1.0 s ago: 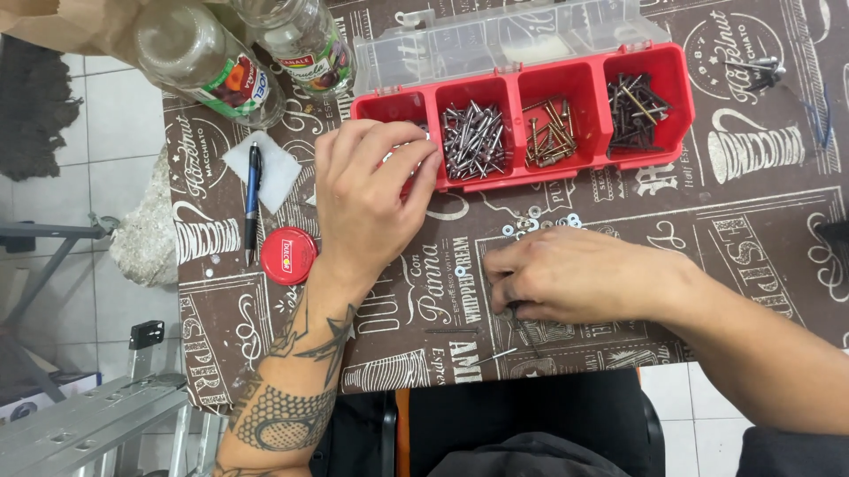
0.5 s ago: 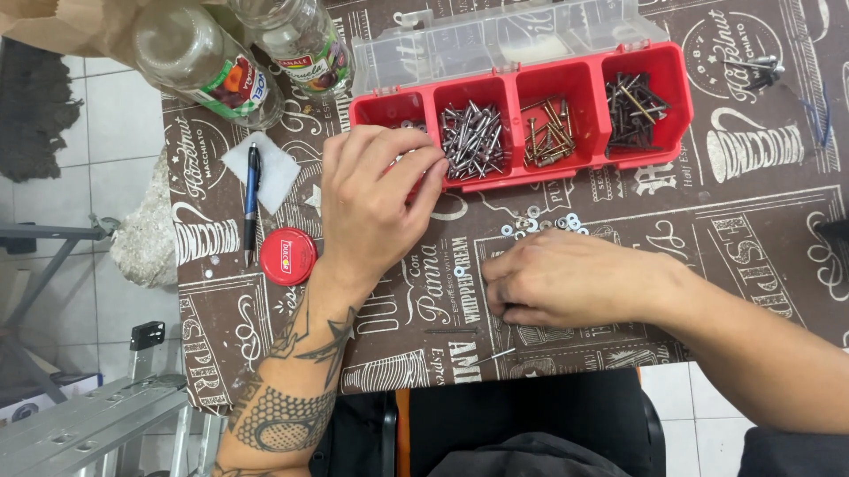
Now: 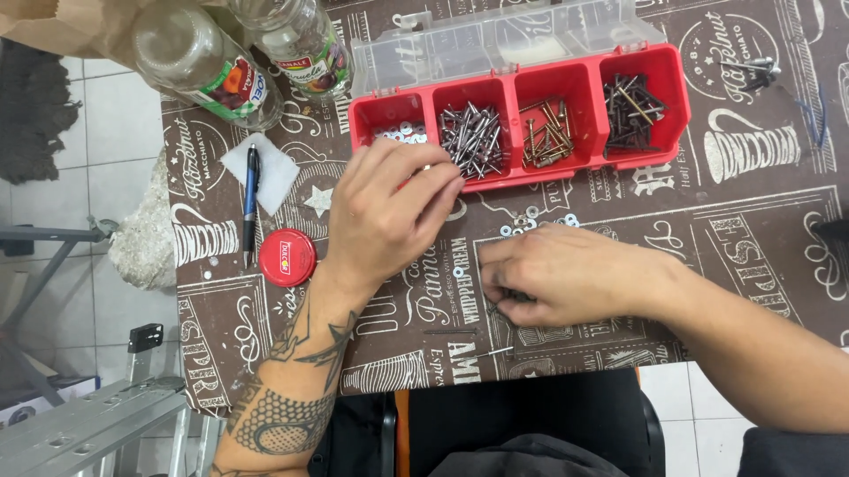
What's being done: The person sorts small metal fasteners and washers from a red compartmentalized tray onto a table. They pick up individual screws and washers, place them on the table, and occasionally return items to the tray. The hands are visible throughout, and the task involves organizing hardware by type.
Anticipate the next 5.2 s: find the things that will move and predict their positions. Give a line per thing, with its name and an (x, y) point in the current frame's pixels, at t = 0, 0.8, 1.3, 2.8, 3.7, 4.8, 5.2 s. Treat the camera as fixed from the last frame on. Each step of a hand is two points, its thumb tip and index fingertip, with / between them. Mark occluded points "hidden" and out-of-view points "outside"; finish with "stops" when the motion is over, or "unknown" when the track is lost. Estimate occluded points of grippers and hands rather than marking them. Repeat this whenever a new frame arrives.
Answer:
small black screw: (509, 294) (493, 204) (489, 201) (507, 184) (618, 84) hidden hidden
small black screw: hidden hidden hidden hidden hidden (506, 206) (644, 79)
left hand: (459, 177)/(457, 177) (484, 207)/(486, 200) (481, 198)/(485, 193) (462, 181)/(462, 169) (526, 265)/(543, 237) (500, 215)/(501, 197) (481, 194)/(482, 183)
right hand: (502, 308)/(509, 299) (507, 203)/(495, 190) (499, 209)/(480, 170) (518, 186)/(507, 133) (627, 89)/(634, 83) (513, 214)/(511, 194) (654, 84)/(649, 76)

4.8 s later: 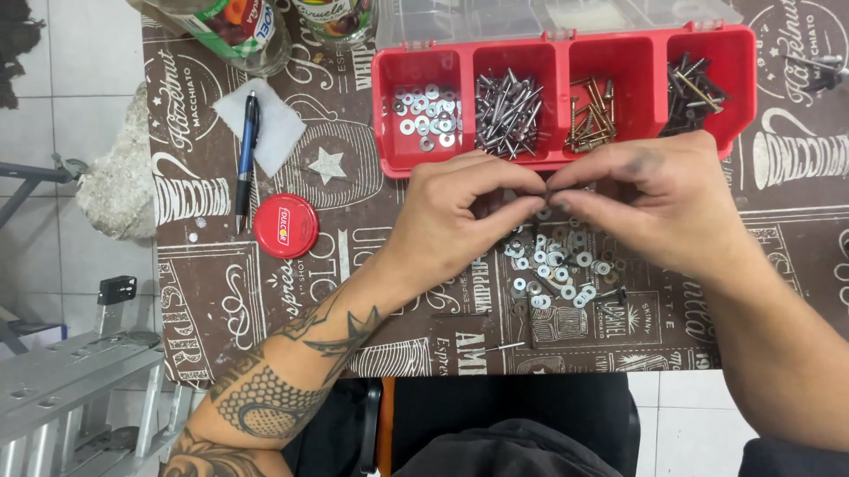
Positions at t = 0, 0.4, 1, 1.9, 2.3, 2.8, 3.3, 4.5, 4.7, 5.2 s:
small black screw: (547, 196) (716, 66) hidden hidden hidden hidden hidden hidden hidden hidden
small black screw: hidden (508, 240) (508, 240) (506, 233) (497, 234) (508, 238) (662, 86) hidden hidden hidden
thin black screw: (535, 229) (535, 229) (535, 229) hidden hidden hidden (536, 226) (549, 192) (644, 95) hidden
left hand: (539, 206)/(544, 186) (523, 180)/(527, 168) (518, 180)/(524, 170) (513, 176)/(509, 180) (515, 184)/(505, 192) (522, 197)/(519, 194) (521, 199)/(531, 196) (543, 201)/(543, 187) (535, 194)/(541, 184) (523, 254)/(535, 258)
right hand: (552, 205)/(551, 183) (725, 74)/(724, 63) (623, 112)/(634, 102) (527, 247)/(538, 234) (533, 249)/(516, 235) (527, 243)/(546, 246) (672, 98)/(676, 92) (559, 194)/(560, 189) (665, 101)/(659, 109) (597, 151)/(615, 128)

